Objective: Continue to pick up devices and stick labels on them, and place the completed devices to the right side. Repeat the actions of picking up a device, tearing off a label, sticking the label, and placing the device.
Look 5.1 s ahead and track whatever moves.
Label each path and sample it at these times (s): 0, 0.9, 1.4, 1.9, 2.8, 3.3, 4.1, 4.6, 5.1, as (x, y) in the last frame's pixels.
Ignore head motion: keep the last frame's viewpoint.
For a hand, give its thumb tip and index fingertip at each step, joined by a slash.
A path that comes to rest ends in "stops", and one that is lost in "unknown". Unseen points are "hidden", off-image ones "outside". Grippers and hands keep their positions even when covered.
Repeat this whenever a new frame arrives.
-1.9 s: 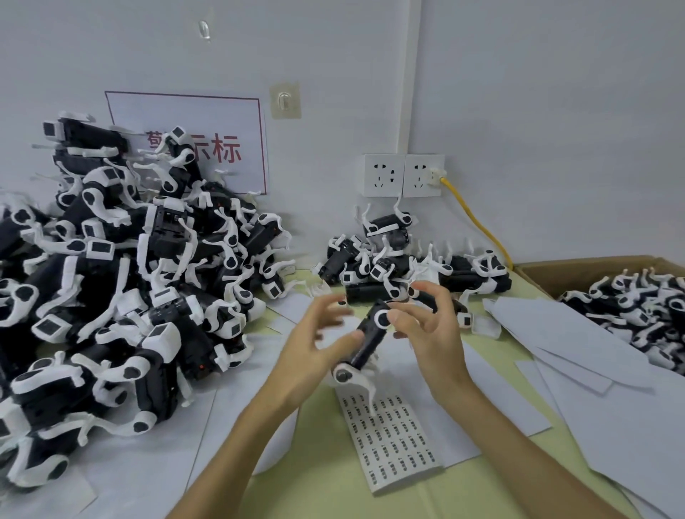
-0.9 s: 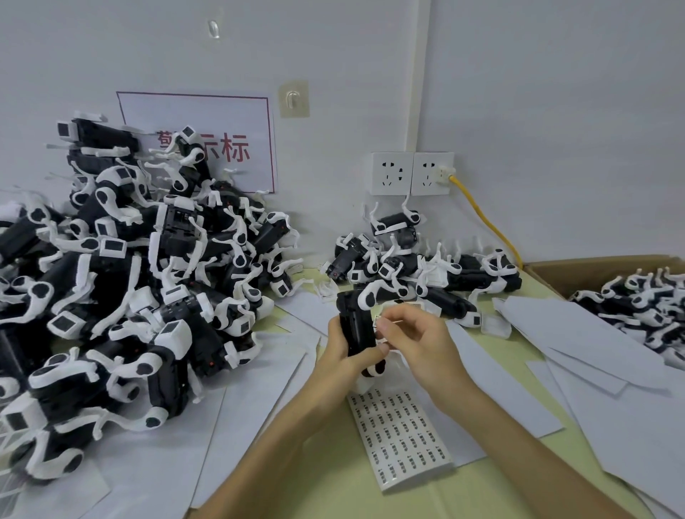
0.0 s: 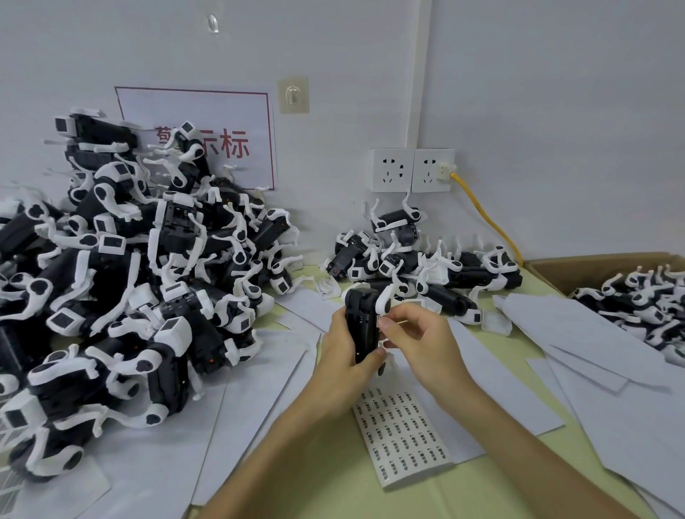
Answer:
black and white robot dog toy: (363, 325) (370, 337) (367, 337) (367, 337) (386, 328) outside hidden hidden hidden
black and white robot dog toy: (199, 329) (199, 329) (199, 329) (199, 329) (199, 329) (199, 329) (323, 305) (380, 320) (380, 294)
sheet of small labels: (395, 415) (395, 415) (395, 415) (395, 415) (395, 415) (395, 415) (395, 415) (380, 416) (379, 405)
left hand: (383, 347)/(365, 314) (387, 362)/(390, 345) (385, 363)/(383, 346) (385, 359)/(384, 339) (302, 297)/(335, 319) (230, 304)/(285, 300) (334, 309)/(332, 347) (387, 336)/(396, 379) (361, 305)/(385, 313)
right hand: (380, 320)/(378, 321) (381, 321)/(382, 346) (380, 322)/(388, 350) (382, 323)/(389, 349) (415, 304)/(402, 319) (485, 281)/(456, 282) (420, 294)/(388, 305) (382, 321)/(378, 302) (382, 335)/(375, 299)

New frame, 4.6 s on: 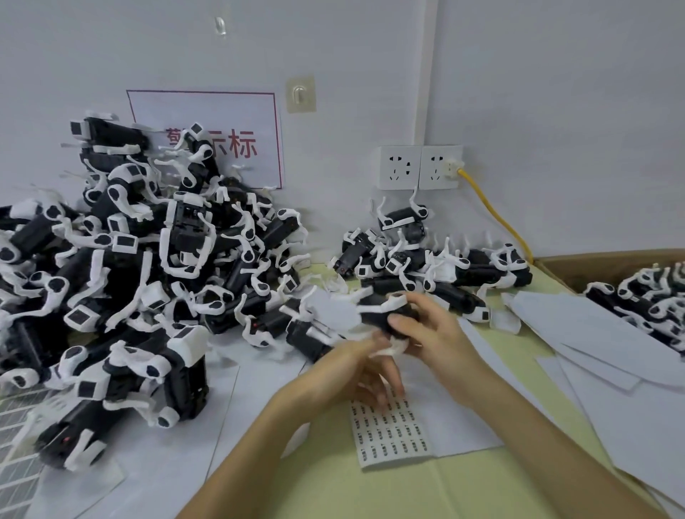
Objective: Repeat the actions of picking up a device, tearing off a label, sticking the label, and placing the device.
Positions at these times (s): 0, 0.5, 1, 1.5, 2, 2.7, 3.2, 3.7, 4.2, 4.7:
black and white robot dog toy: (385, 317) (385, 291) (352, 301) (355, 303) (353, 317) (345, 311) (348, 317) (357, 325) (343, 316) (348, 319)
sheet of small labels: (386, 412) (385, 401) (385, 401) (385, 401) (395, 410) (420, 367) (424, 382) (428, 390) (427, 383) (427, 389)
white paper sheet: (460, 401) (460, 401) (460, 401) (460, 401) (460, 401) (460, 401) (460, 401) (461, 367) (462, 339) (459, 334)
left hand: (393, 333)/(402, 376) (367, 302)/(391, 310) (349, 292)/(368, 289) (348, 290)/(369, 292) (365, 306)/(377, 304) (354, 308)/(375, 290) (358, 312)/(381, 294) (367, 321)/(393, 307) (356, 313)/(382, 303) (362, 317)/(387, 304)
right hand: (388, 318)/(384, 300) (388, 332)/(381, 297) (364, 347)/(377, 280) (387, 317)/(373, 287) (373, 379)/(376, 311) (422, 312)/(413, 277) (411, 315)/(403, 291) (399, 317)/(402, 294) (394, 314)/(397, 291) (394, 316)/(395, 301)

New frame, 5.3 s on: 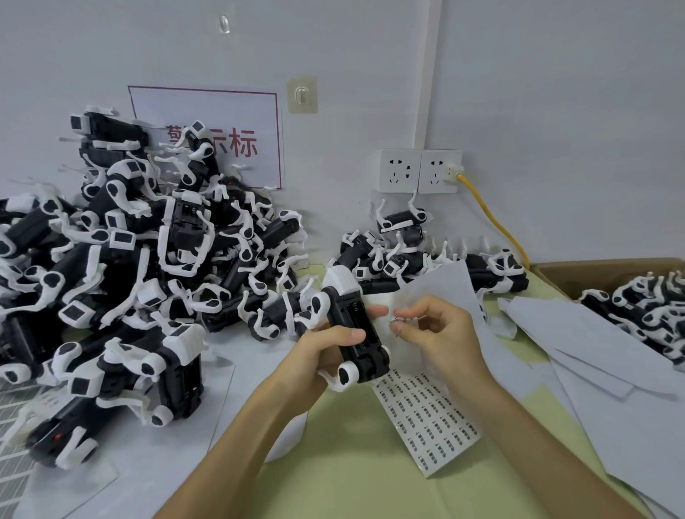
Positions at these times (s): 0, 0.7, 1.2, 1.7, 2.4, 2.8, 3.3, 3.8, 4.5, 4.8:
black and white robot dog toy: (353, 326) (364, 330) (364, 326) (368, 331) (371, 332) (376, 336) (375, 336) (385, 350) (348, 308) (365, 286)
white paper sheet: (460, 332) (469, 338) (469, 339) (471, 338) (478, 353) stops
left hand: (364, 335)/(386, 312) (377, 336)/(396, 315) (380, 334)/(389, 307) (385, 342)/(393, 308) (390, 348)/(387, 308) (398, 353)/(400, 322) (396, 349)/(398, 322) (406, 369)/(404, 337) (342, 287)/(376, 286) (341, 278)/(377, 290)
right hand: (389, 324)/(396, 318) (395, 319)/(394, 306) (402, 328)/(396, 322) (398, 324)/(397, 323) (425, 327)/(410, 315) (423, 319)/(407, 307) (410, 304)/(406, 289) (402, 311)/(405, 307) (358, 347)/(376, 304) (399, 306)/(412, 277)

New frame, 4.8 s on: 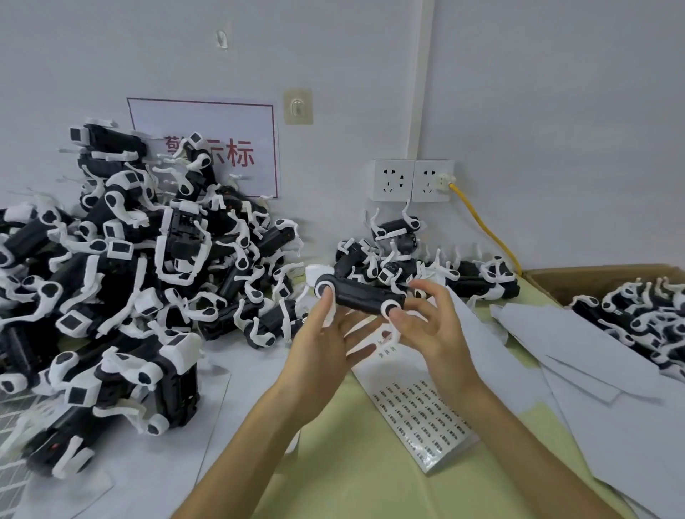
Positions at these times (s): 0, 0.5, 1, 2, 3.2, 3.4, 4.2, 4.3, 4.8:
black and white robot dog toy: (359, 294) (406, 292) (371, 345) (370, 344) (371, 346) (370, 347) (371, 348) (375, 352) (376, 357)
left hand: (335, 287)/(370, 298) (341, 294)/(360, 307) (395, 357)/(387, 341) (389, 359)/(374, 321) (392, 356)/(367, 319) (391, 357)/(369, 321) (393, 362)/(379, 324) (394, 365)/(385, 327) (388, 369)/(392, 332)
right hand: (391, 314)/(404, 285) (442, 280)/(440, 282) (405, 307)/(404, 293) (383, 325)/(381, 337) (379, 324)/(382, 335) (379, 325)/(381, 336) (382, 320)/(390, 347) (375, 326)/(390, 349) (383, 334)/(404, 350)

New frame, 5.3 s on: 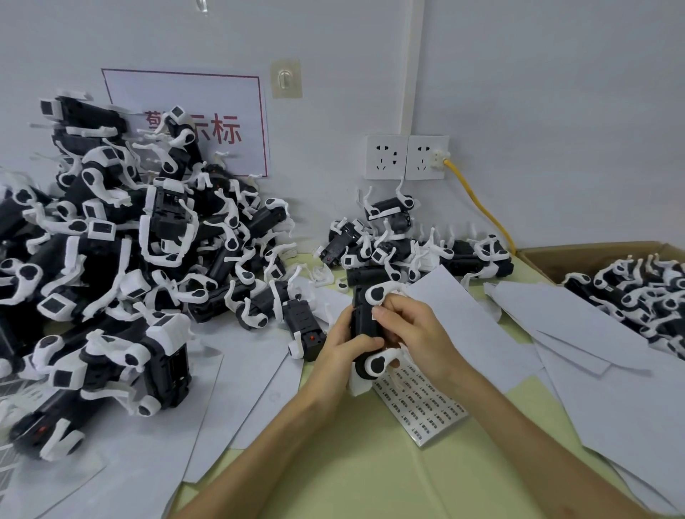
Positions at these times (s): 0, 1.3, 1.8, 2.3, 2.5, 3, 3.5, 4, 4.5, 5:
black and white robot dog toy: (368, 332) (367, 346) (363, 366) (585, 196) (673, 308) hidden hidden hidden hidden hidden
black and white robot dog toy: (303, 327) (303, 327) (303, 327) (300, 317) (299, 312) (362, 298) (424, 306) (397, 288) (355, 303) (305, 308)
sheet of small labels: (410, 387) (410, 387) (410, 387) (410, 387) (410, 387) (410, 387) (410, 387) (410, 387) (410, 387) (403, 373)
left hand: (381, 342)/(384, 311) (376, 323)/(380, 338) (383, 336)/(400, 340) (348, 309)/(345, 300) (332, 324)/(339, 313) (377, 316)/(380, 301) (412, 349)/(424, 323) (388, 323)/(386, 295) (369, 303)/(378, 316) (309, 291)/(315, 336)
right hand: (374, 310)/(389, 329) (400, 293)/(374, 295) (392, 318)/(370, 322) (543, 248)/(492, 235) (476, 266)/(443, 265) (378, 295)/(346, 308) (430, 269)/(399, 289) (405, 283)/(385, 268) (376, 300)/(360, 277) (374, 348)/(386, 301)

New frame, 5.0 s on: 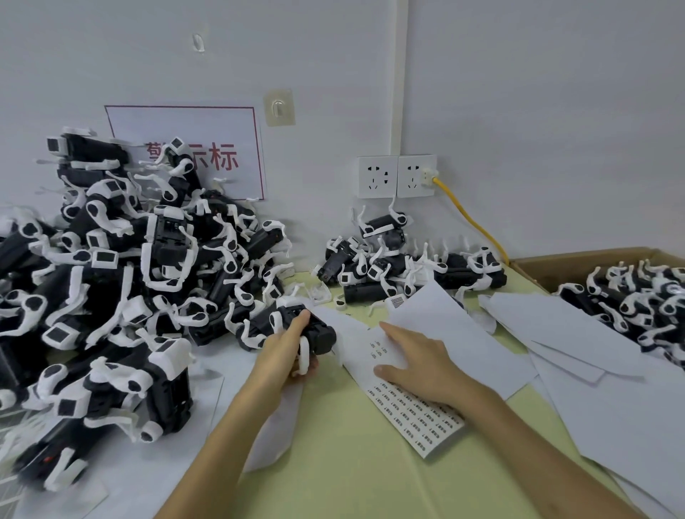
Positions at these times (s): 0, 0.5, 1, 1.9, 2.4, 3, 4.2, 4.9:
black and white robot dog toy: (303, 327) (301, 328) (280, 321) (280, 321) (280, 321) (280, 321) (280, 321) (302, 335)
sheet of small labels: (400, 388) (400, 383) (398, 383) (388, 404) (394, 400) (398, 402) (398, 402) (414, 375)
white paper sheet: (452, 345) (467, 354) (457, 349) (444, 363) (444, 363) (444, 363) (444, 363) (476, 355)
left hand: (307, 311)/(313, 355) (307, 312)/(285, 364) (359, 322)/(343, 280) (351, 322)/(358, 339) (353, 316)/(354, 331) (362, 324)/(366, 325) (354, 329)/(371, 312) (293, 354)/(319, 317)
right hand: (373, 364)/(383, 317) (392, 347)/(383, 307) (390, 323)/(372, 294) (366, 329)/(358, 318) (370, 330)/(367, 332) (370, 327)/(376, 287) (377, 322)/(379, 324) (401, 311)/(418, 286)

